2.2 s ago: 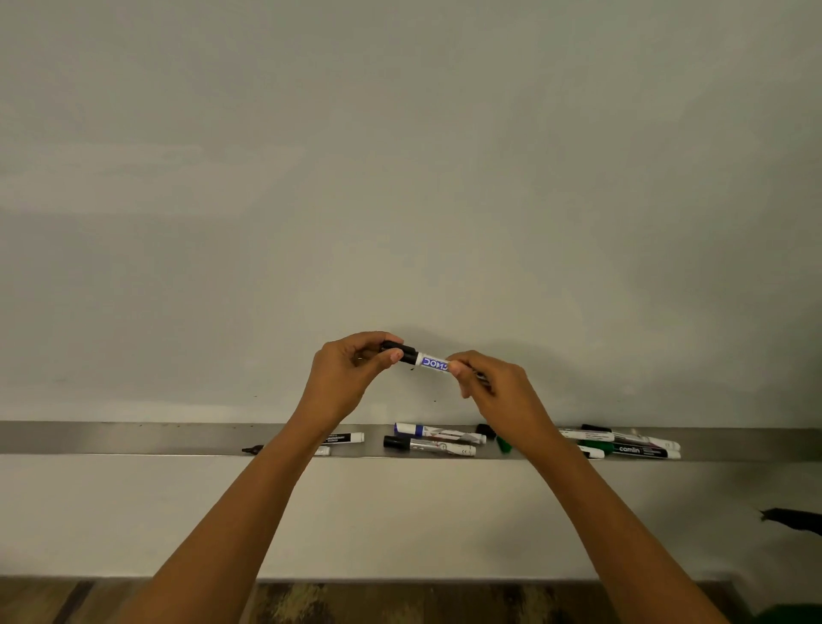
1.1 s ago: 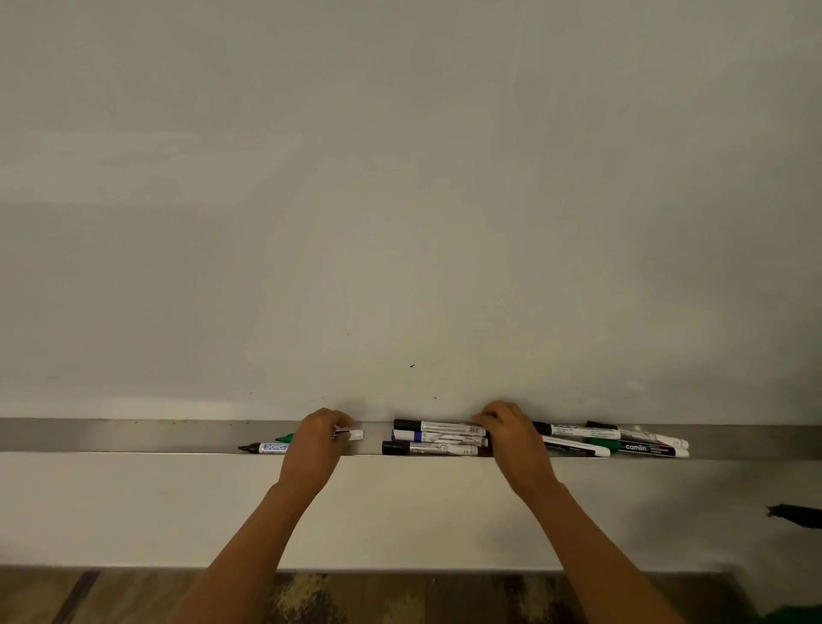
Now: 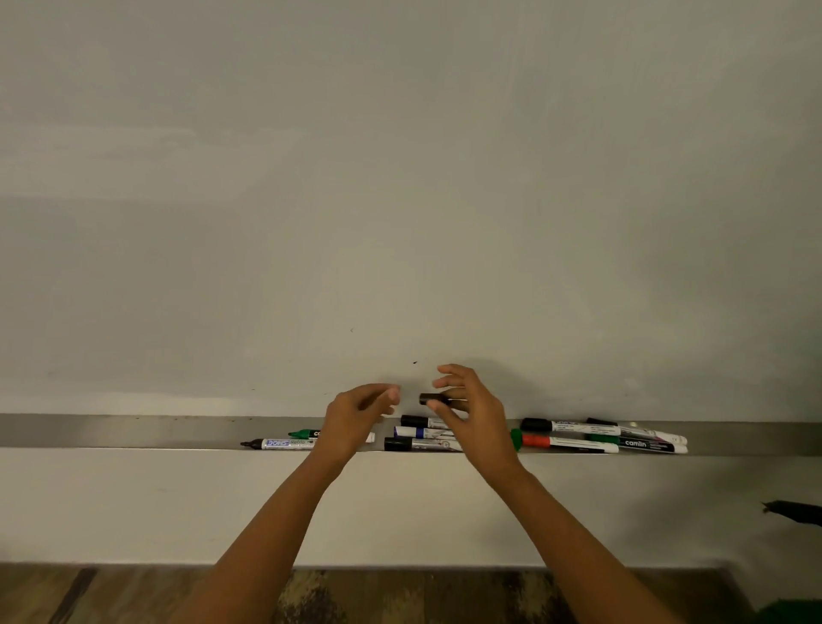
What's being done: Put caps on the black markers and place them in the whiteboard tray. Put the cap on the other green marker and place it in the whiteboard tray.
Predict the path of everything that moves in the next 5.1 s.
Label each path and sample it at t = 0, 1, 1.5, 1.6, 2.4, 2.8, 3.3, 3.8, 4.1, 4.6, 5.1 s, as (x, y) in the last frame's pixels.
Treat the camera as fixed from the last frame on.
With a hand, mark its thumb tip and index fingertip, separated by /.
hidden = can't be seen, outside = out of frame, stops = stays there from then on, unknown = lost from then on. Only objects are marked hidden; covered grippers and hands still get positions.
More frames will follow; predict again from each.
white marker with black tip: (285, 444) (291, 446) (288, 447) (290, 445) (442, 366) (445, 352) (446, 362) (443, 375) (429, 406) (365, 420) (370, 428)
green marker: (317, 435) (317, 435) (317, 435) (317, 435) (317, 435) (317, 435) (317, 435) (317, 435) (317, 435) (351, 438) (354, 424)
black marker cap: (435, 399) (332, 376) (324, 380) (326, 380) (366, 357) (390, 344) (415, 359) (412, 369) (400, 396) hidden hidden
left hand: (394, 389)/(398, 388) (327, 360)/(330, 363) (318, 367)/(322, 369) (320, 367)/(323, 368) (358, 345)/(364, 350) (385, 333)/(392, 336) (408, 353)/(412, 347) (419, 369)/(420, 358) (353, 432)/(358, 422) (358, 451)/(356, 445) (363, 429)/(368, 422)
right hand: (431, 401)/(438, 371) (311, 443)/(296, 427) (305, 440)/(305, 427) (306, 440)/(305, 428) (456, 374)/(445, 354) (456, 357)/(445, 336) (452, 359)/(441, 345) (453, 376)/(441, 366) (450, 414)/(430, 395) (403, 431)/(377, 421) (468, 419)/(453, 407)

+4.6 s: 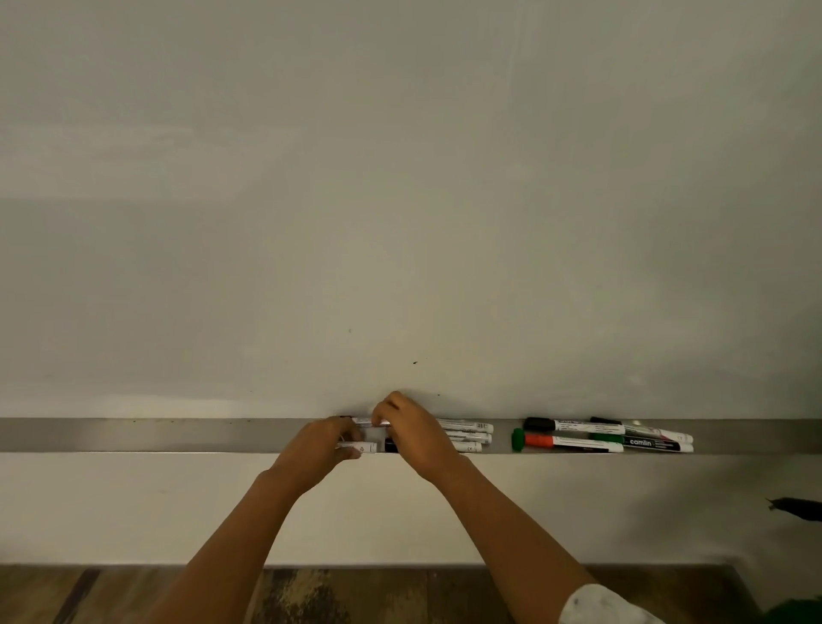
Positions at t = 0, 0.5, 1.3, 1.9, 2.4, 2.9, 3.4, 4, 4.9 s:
green marker: (347, 446) (349, 433) (407, 434) (394, 445) (413, 436) (444, 421) (461, 372) (439, 385) (355, 444)
green marker cap: (518, 440) (518, 440) (465, 391) (410, 398) (411, 408) (395, 382) (381, 357) (394, 372) hidden
left hand: (359, 452)/(356, 446) (363, 430)/(368, 423) (405, 386)/(420, 385) (404, 378)/(422, 385) (406, 387)/(425, 402) (404, 382)/(420, 387) (390, 365)/(386, 351) (395, 374)/(402, 360) (336, 448)/(344, 432)
right hand: (404, 431)/(378, 422) (470, 419)/(455, 407) (458, 399)/(471, 374) (438, 384)/(433, 358) (444, 374)/(432, 365) (450, 399)/(443, 382) (471, 366)/(469, 345) (458, 366)/(449, 361) (468, 411)/(459, 407)

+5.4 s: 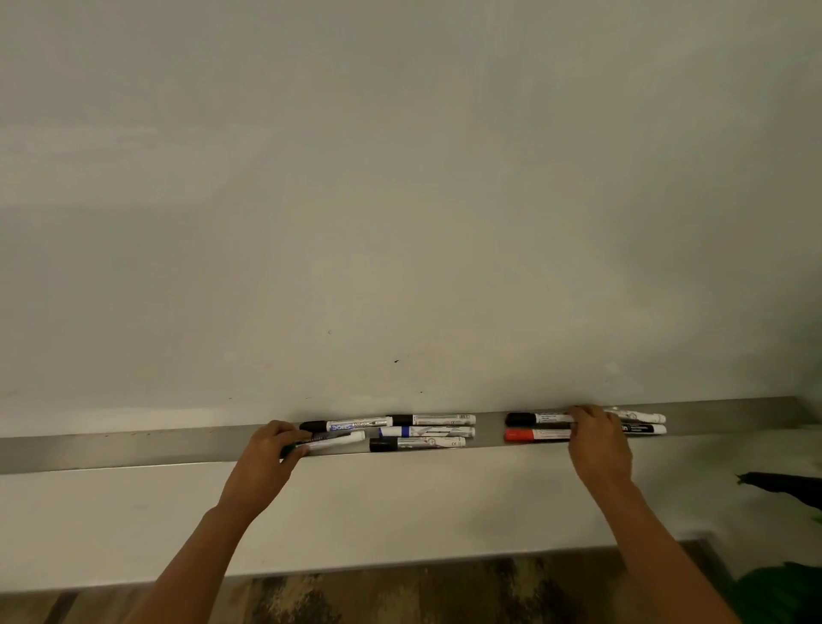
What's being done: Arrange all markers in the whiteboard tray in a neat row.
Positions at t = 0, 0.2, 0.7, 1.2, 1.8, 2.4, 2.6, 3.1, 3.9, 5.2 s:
black-capped white marker: (433, 419) (433, 419) (433, 419) (410, 419) (355, 423) (355, 423) (361, 423) (339, 424) (332, 425) (332, 425)
white marker with black tip: (347, 423) (352, 423) (335, 426) (320, 439) (314, 439) (344, 438) (354, 437) (327, 440) (316, 439) (316, 439)
green marker: (324, 443) (326, 448) (302, 451) (297, 451) (305, 451) (343, 449) (353, 448) (345, 448) (335, 448) (335, 448)
black-capped white marker: (417, 443) (417, 443) (417, 443) (417, 443) (412, 443) (430, 441) (437, 440) (450, 440) (450, 440) (435, 441)
black-capped white marker: (552, 418) (528, 425) (522, 427) (527, 427) (527, 427) (527, 427) (527, 427) (539, 426) (532, 419) (434, 421)
left hand: (303, 448)/(309, 435) (316, 445)/(323, 426) (322, 459)/(332, 424) (307, 460)/(304, 430) (279, 427)/(284, 430) (316, 424)/(319, 429) (332, 423)/(328, 414) (338, 450)/(336, 435) (330, 449)/(328, 434) (360, 440)/(355, 416)
right hand: (587, 438)/(572, 421) (557, 434)/(544, 423) (514, 425)/(505, 413) (454, 431)/(449, 418) (431, 426)/(428, 408) (447, 447)/(435, 426) (457, 439)/(446, 418) (489, 430)/(475, 419) (530, 424)/(520, 417) (488, 421)/(480, 413)

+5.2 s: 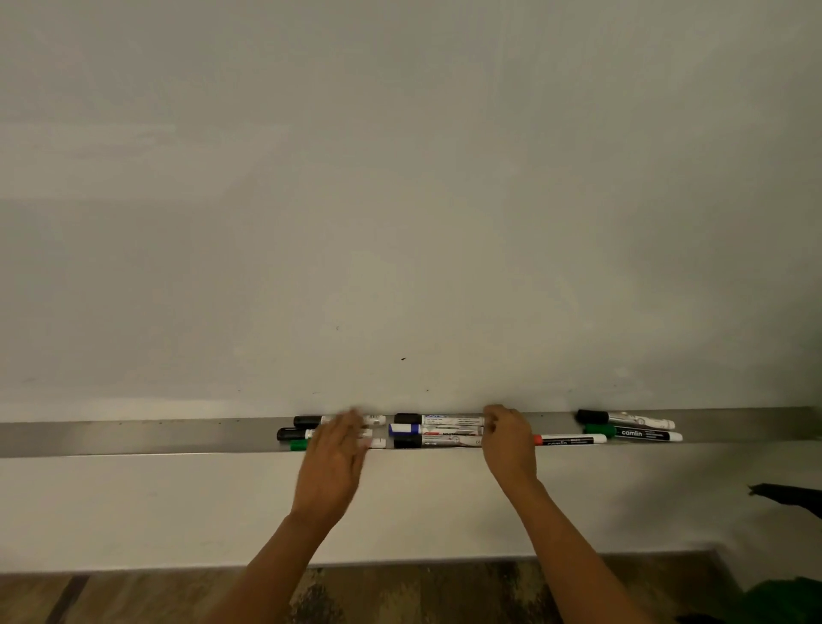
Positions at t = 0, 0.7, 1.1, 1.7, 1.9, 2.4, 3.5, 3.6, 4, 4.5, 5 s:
white marker with black tip: (319, 434) (344, 433) stops
red marker: (564, 440) (564, 440) (564, 440) (564, 440) (564, 440) (564, 440) (531, 439) (528, 439) stops
green marker: (632, 434) (632, 434) (632, 434) (632, 434) (632, 434) (625, 430) (527, 428) stops
black-capped white marker: (625, 419) (625, 419) (625, 419) (625, 419) (625, 419) (619, 418) (525, 417) stops
left hand: (365, 436)/(360, 412) (280, 403)/(303, 435) (311, 407)/(319, 428) (368, 451)/(364, 416) (383, 444)/(375, 427) (409, 438)/(410, 436) (402, 447)/(396, 436) (402, 449)/(397, 437) (391, 445)/(383, 419) (271, 412)/(289, 437) (285, 402)/(297, 431)
right hand: (493, 422)/(485, 413) (485, 419)/(477, 412) (468, 414)/(462, 402) (471, 422)/(459, 402) (579, 417)/(569, 399) (653, 435)/(660, 433) (567, 422)/(564, 407) (564, 422)/(559, 407) (575, 425)/(569, 414) (570, 421)/(569, 405) (568, 418)/(563, 407)

